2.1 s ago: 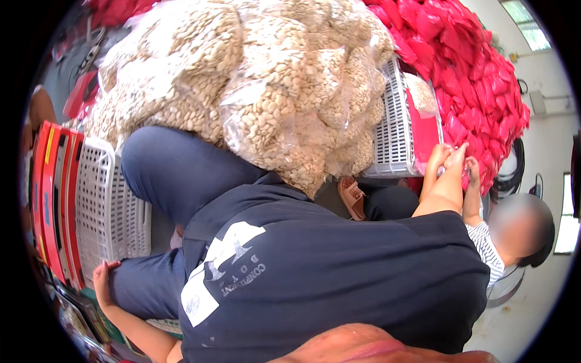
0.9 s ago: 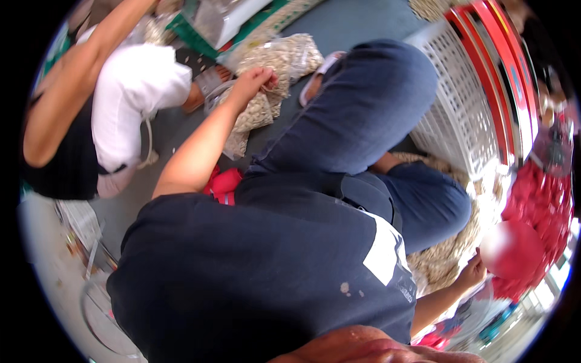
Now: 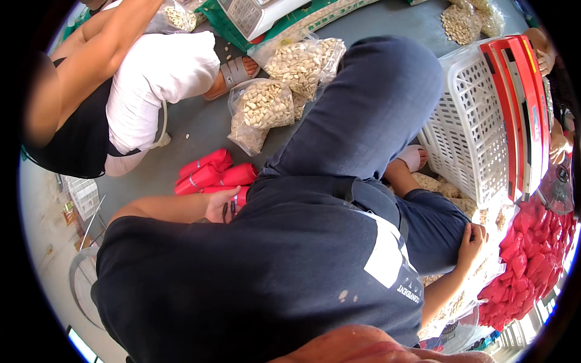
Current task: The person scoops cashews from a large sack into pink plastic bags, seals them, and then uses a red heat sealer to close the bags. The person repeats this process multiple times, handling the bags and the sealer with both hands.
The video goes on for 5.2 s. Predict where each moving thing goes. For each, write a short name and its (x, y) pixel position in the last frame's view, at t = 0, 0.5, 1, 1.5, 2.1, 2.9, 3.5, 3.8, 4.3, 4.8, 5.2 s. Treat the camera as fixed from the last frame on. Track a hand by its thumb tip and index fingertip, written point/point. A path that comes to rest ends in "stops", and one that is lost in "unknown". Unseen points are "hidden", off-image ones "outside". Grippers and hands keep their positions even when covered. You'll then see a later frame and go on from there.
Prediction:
clear plastic bag of pale nuts: (295, 64) (295, 64) (295, 64) (295, 64) (295, 64) (292, 59) outside (509, 115) (493, 147) (498, 140) (500, 148)
left hand: (237, 183)/(249, 212) (242, 178)/(249, 197) unknown
right hand: (471, 225)/(470, 228) (473, 223)/(473, 226) (473, 224)/(473, 228) (474, 221)/(473, 226) (474, 223)/(474, 227) (488, 168)/(486, 170) (500, 177)/(509, 167) (488, 187)/(535, 177) (506, 169)/(512, 164) (514, 189)/(520, 181) (516, 192)/(514, 188)

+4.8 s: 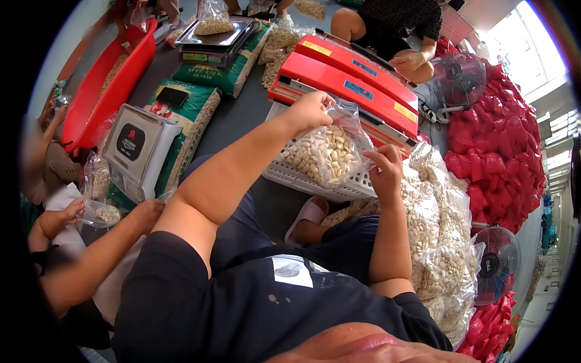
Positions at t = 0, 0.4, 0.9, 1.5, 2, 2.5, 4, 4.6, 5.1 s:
clear plastic bag of pale nuts: (327, 150) (331, 154) (319, 146) (329, 149) (326, 150) (329, 150) (339, 150) (333, 153) (335, 149)
left hand: (332, 122)/(334, 105) (309, 149)/(311, 138) (303, 100)/(307, 100) (298, 93)/(303, 96) (297, 91)/(302, 99) (306, 87)/(307, 100) (303, 95)/(307, 106) (309, 101)/(308, 112) (309, 107)/(308, 113)
right hand: (375, 163)/(369, 154) (370, 166)/(362, 168) (383, 157)/(390, 152) (396, 155)/(402, 152) (409, 147)/(411, 141) (377, 129)/(378, 125) (400, 142)/(389, 146) (385, 141)/(380, 151) (390, 145)/(383, 151)

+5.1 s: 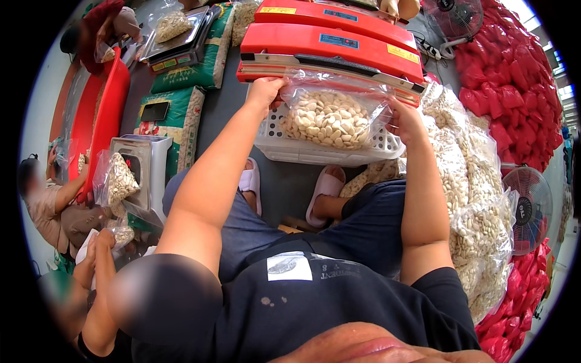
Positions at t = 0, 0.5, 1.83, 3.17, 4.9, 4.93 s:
clear plastic bag of pale nuts: (329, 114) (328, 114) (322, 119) (329, 119) (434, 299) (442, 316)
left hand: (286, 77)/(287, 83) (285, 75)/(287, 81) (274, 76)/(284, 81) (275, 85)/(278, 86) (274, 24)/(279, 24) (283, 27)/(288, 27)
right hand: (392, 95)/(387, 103) (394, 92)/(392, 104) (342, 88)/(350, 69) (400, 96)/(397, 100) (477, 305)/(468, 311) (481, 323)/(473, 328)

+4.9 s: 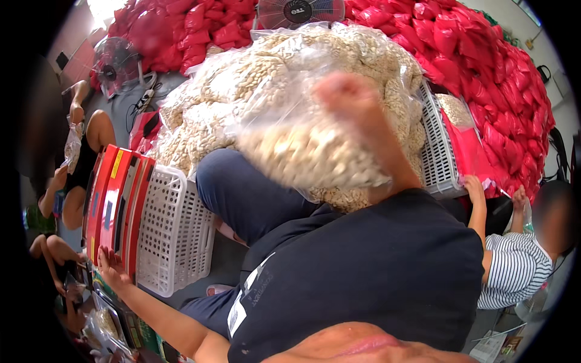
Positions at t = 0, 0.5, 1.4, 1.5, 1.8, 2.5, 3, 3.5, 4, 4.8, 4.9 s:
clear plastic bag of pale nuts: (309, 152) (285, 98) hidden hidden hidden hidden hidden hidden hidden hidden hidden
clear plastic bag of pale nuts: hidden hidden hidden (243, 357) (243, 357) (252, 340) outside (114, 298) (112, 241) (130, 253) (130, 249)
left hand: (97, 253)/(98, 248) (106, 246)/(106, 241) outside outside (253, 352)/outside (248, 353)/(246, 350) outside (104, 330)/(109, 332) (102, 259)/(107, 258) (138, 265)/(131, 256) (137, 266)/(131, 259)
right hand: (312, 96)/(321, 107) (332, 164)/(336, 158) (173, 341)/(169, 339) (157, 291)/(157, 292) (194, 231)/(194, 234) (199, 239)/(198, 240) (174, 238)/(174, 241) (154, 263)/(134, 240) (154, 233)/(142, 216) (142, 214)/(136, 225) (144, 206)/(140, 216)

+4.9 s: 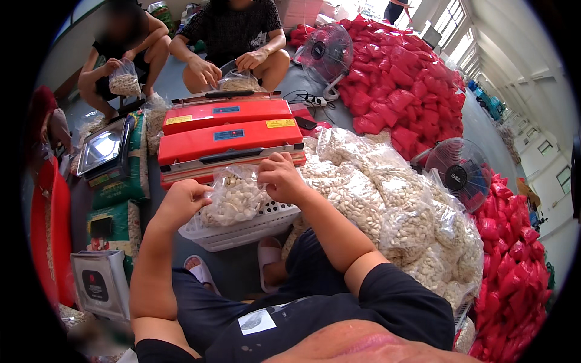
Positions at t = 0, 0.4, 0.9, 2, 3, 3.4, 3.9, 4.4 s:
clear plastic bag of pale nuts: (233, 197) (234, 196) (244, 196) (249, 194) (230, 198) (228, 199) (232, 205) (234, 203)
left hand: (209, 203)/(211, 192) (211, 196)/(202, 192) (198, 203)/(195, 198) (187, 197)/(184, 191) (200, 191)/(199, 185) (194, 189)/(193, 190) (186, 180)/(190, 184) (181, 177)/(192, 190)
right hand: (271, 185)/(261, 185) (277, 183)/(270, 183) (289, 178)/(287, 182) (281, 167)/(283, 165) (291, 153)/(290, 146) (282, 159)/(275, 161) (284, 157)/(277, 165) (282, 161)/(279, 169)

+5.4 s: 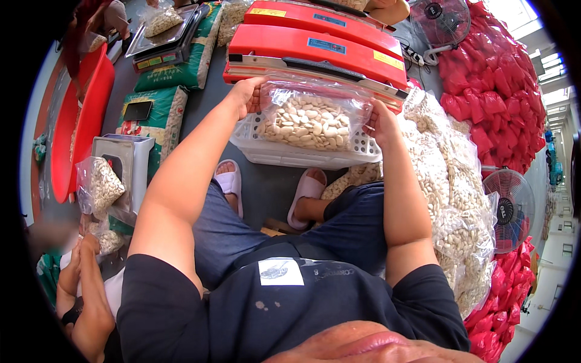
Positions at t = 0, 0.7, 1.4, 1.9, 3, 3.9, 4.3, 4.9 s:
clear plastic bag of pale nuts: (310, 119) (310, 118) (300, 120) (299, 117) (315, 126) (471, 306) hidden hidden
left hand: (268, 77)/(272, 86) (269, 79)/(273, 83) (270, 78)/(273, 84) (266, 77)/(271, 84) (263, 97)/(261, 98) (277, 70)/(281, 78) (152, 157)/(163, 155) (164, 218)/(134, 230)
right hand: (371, 100)/(366, 105) (380, 83)/(384, 85) (312, 91)/(325, 73) (312, 91)/(325, 73) (361, 131)/(361, 134) (492, 293)/(482, 298) (451, 240)/(446, 245) (333, 184)/(342, 188)

